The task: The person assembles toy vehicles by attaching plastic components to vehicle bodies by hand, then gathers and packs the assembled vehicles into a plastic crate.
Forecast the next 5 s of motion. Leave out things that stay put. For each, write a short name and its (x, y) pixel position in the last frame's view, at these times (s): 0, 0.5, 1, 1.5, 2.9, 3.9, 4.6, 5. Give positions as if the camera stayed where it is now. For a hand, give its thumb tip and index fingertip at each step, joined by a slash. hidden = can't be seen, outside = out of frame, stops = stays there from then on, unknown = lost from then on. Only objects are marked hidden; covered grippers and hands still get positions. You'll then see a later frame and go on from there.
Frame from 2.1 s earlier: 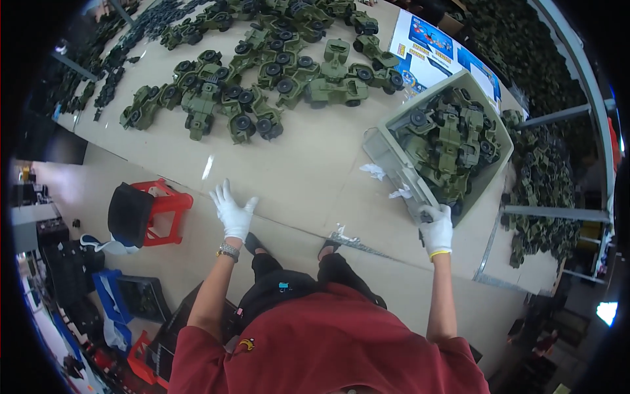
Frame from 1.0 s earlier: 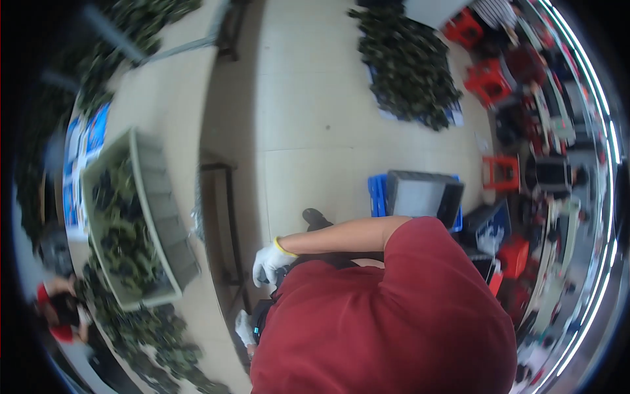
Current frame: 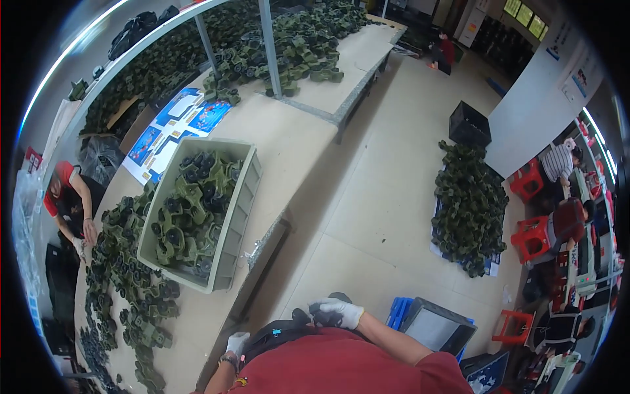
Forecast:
small dark toy piece: (327, 317) (338, 267) (377, 24) hidden hidden hidden hidden hidden
bunch of green toy jeeps: (146, 315) (146, 315) (146, 315) (146, 315) (146, 315) (146, 315) (143, 353) (143, 348)
left hand: (249, 333)/(248, 332) (249, 316)/(249, 317) (262, 253)/(261, 254) (273, 249)/(272, 249) outside (120, 348)/(107, 339) (104, 323)/(93, 314) (101, 304)/(94, 293)
right hand: (321, 307)/(308, 306) (340, 253)/(335, 254) (386, 28)/(373, 35) (381, 198)/(381, 201) (183, 300)/(160, 283) (107, 306)/(99, 296) (121, 315)/(118, 315) (99, 271)/(94, 258)

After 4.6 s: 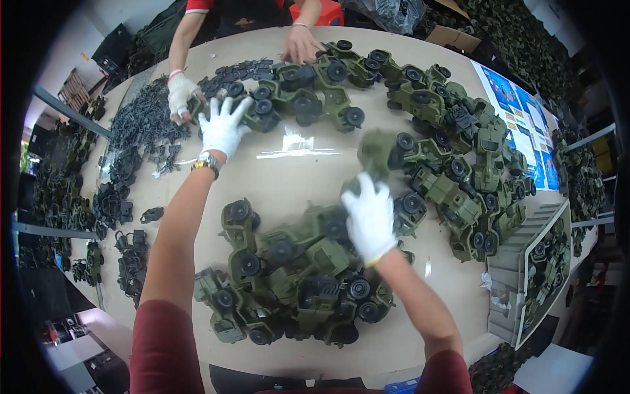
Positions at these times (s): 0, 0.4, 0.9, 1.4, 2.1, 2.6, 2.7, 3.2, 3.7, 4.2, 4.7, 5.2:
green toy jeep: hidden (407, 100) (370, 153) (335, 223) (362, 308) (205, 315) (183, 321) (144, 375) (127, 336) (129, 318) (126, 316) (116, 313)
bunch of green toy jeeps: (300, 276) (323, 280) (323, 280) (318, 303) (293, 322) stops
black plastic seat part: hidden hidden hidden hidden (140, 309) (140, 309) (140, 309) (140, 309) (158, 312) (181, 310) (125, 349) (106, 340)
left hand: (246, 131)/(248, 101) (316, 127)/(333, 103) (306, 124)/(315, 118) (239, 262)/(205, 215) (236, 347)/(199, 309) (163, 352)/(189, 324) (156, 342)/(181, 323) (137, 367)/(147, 359) (120, 333)/(130, 324) (110, 322)/(120, 309) (108, 333)/(110, 319) (97, 319)/(107, 310)
right hand: (357, 207)/(349, 197) (406, 114)/(418, 91) (393, 183)/(380, 151) (386, 241)/(354, 232) (349, 363)/(369, 306) (199, 369)/(197, 335) (183, 374)/(173, 340) (162, 333)/(152, 324) (161, 320)/(162, 313) (184, 321)/(173, 301) (128, 363)/(115, 329) (117, 360)/(94, 325)

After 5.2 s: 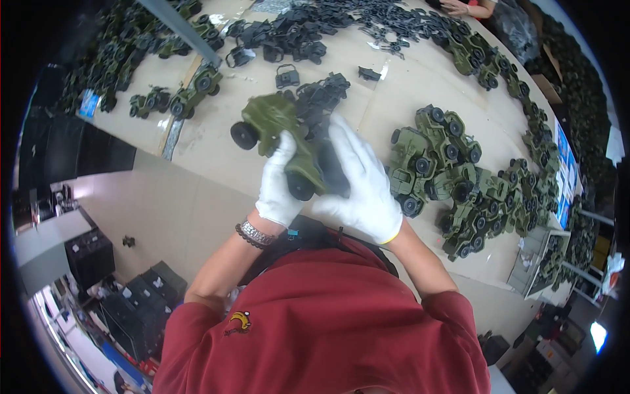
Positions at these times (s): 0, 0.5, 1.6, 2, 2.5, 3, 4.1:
green toy jeep: (285, 143) (319, 146) (457, 75) stops
green toy jeep: (411, 172) (411, 172) (369, 109) (288, 103) (287, 101) (316, 96) (344, 106)
black plastic seat part: (369, 74) (369, 74) (369, 74) (364, 84) (375, 127) (350, 134) (366, 143)
left hand: (291, 136)/(308, 130) (303, 123)/(336, 149) (367, 108)/(383, 105) (294, 103)/(306, 98) (291, 96)/(299, 95) (330, 102)/(329, 93) (361, 119)/(357, 108)
right hand: (309, 208)/(321, 137) (357, 130)/(363, 127) (395, 114)/(387, 109) (368, 85)/(369, 76) (360, 133)/(365, 109) (338, 143)/(355, 109) (352, 161)/(378, 121)

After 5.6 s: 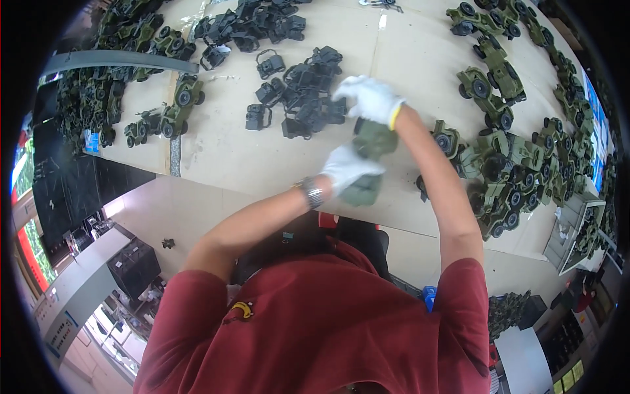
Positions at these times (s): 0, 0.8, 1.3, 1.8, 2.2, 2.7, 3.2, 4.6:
green toy jeep: (368, 161) (307, 101) (321, 98) (337, 107) (378, 136) (420, 150) (447, 23) (424, 5)
green toy jeep: (485, 98) (485, 98) (485, 98) (485, 98) (485, 98) (485, 98) (481, 95) (259, 158)
black plastic seat part: (335, 108) (341, 137) (358, 139) (360, 146) hidden hidden hidden hidden
left hand: (382, 170)/(370, 155) (338, 106)/(323, 92) (360, 112)/(340, 92) (365, 119)/(349, 104) (383, 120)/(403, 135) (412, 139)/(429, 139) (429, 4)/(435, 19) (244, 149)/(282, 140)
right hand: (354, 112)/(340, 96) (329, 148)/(356, 106) (344, 154)/(372, 113) (349, 164)/(372, 118) (351, 193)/(388, 145) (403, 194)/(429, 153) (491, 112)/(515, 100) (351, 63)/(359, 61)

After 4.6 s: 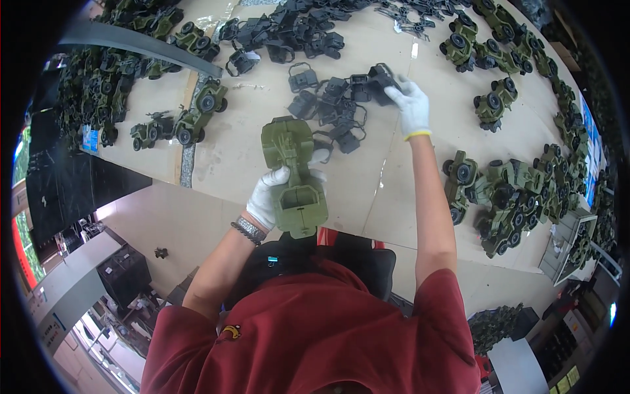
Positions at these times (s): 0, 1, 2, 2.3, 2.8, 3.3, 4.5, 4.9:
green toy jeep: (293, 177) (353, 134) (376, 163) (410, 172) (527, 122) (536, 113) stops
green toy jeep: (460, 185) (460, 185) (460, 185) (460, 185) (452, 185) (389, 194) (373, 177) (378, 168)
black plastic seat part: (384, 84) (410, 170) (436, 195) (448, 196) hidden hidden hidden hidden
black plastic seat part: hidden (394, 66) (394, 66) (394, 66) (394, 66) (389, 67) (424, 166) (408, 176)
left hand: (283, 167)/(316, 160) (381, 147)/(375, 130) (406, 153)/(416, 162) (430, 154)/(448, 168) (460, 194)/(441, 177) (387, 190)/(391, 187) (371, 185)/(369, 186) (392, 177)/(384, 166)
right hand: (386, 89)/(391, 87) (420, 162)/(415, 145) (396, 242)/(450, 182) (447, 189)/(465, 179) (536, 121)/(546, 128) (390, 72)/(391, 60) (414, 174)/(426, 152) (402, 181)/(411, 156)

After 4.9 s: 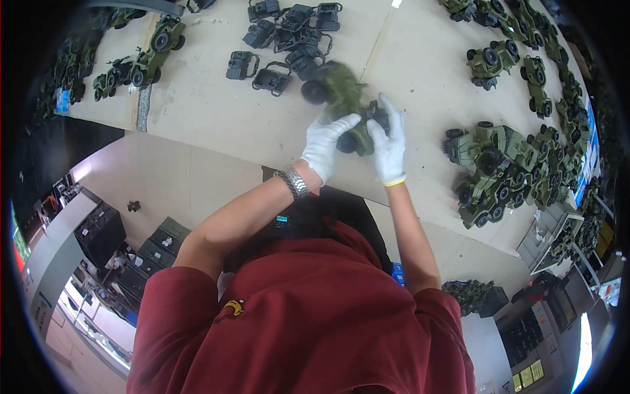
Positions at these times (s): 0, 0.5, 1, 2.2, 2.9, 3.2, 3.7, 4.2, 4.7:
green toy jeep: (342, 106) (345, 100) (361, 108) (374, 155) outside outside outside outside hidden
green toy jeep: (482, 177) (482, 177) (482, 177) (482, 177) (485, 170) (488, 185) (333, 142) (215, 123) (291, 91)
black plastic seat part: (377, 118) (403, 155) (403, 165) hidden hidden hidden hidden hidden hidden
black plastic seat part: hidden hidden hidden hidden hidden hidden (313, 56) (313, 70) (379, 123)
left hand: (356, 117)/(349, 105) (351, 119)/(363, 106) (384, 149)/(384, 115) (401, 164)/(412, 165) outside/(478, 1) (463, 79)/(452, 71) (310, 124)/(340, 114) (190, 111)/(238, 88) (295, 83)/(308, 78)
right hand: (369, 123)/(382, 96) (387, 163)/(407, 128) (386, 173)/(413, 138) (391, 182)/(436, 153) (454, 176)/(494, 177) (471, 188)/(494, 184) (374, 147)/(342, 139) (327, 66)/(333, 57) (361, 128)/(377, 101)

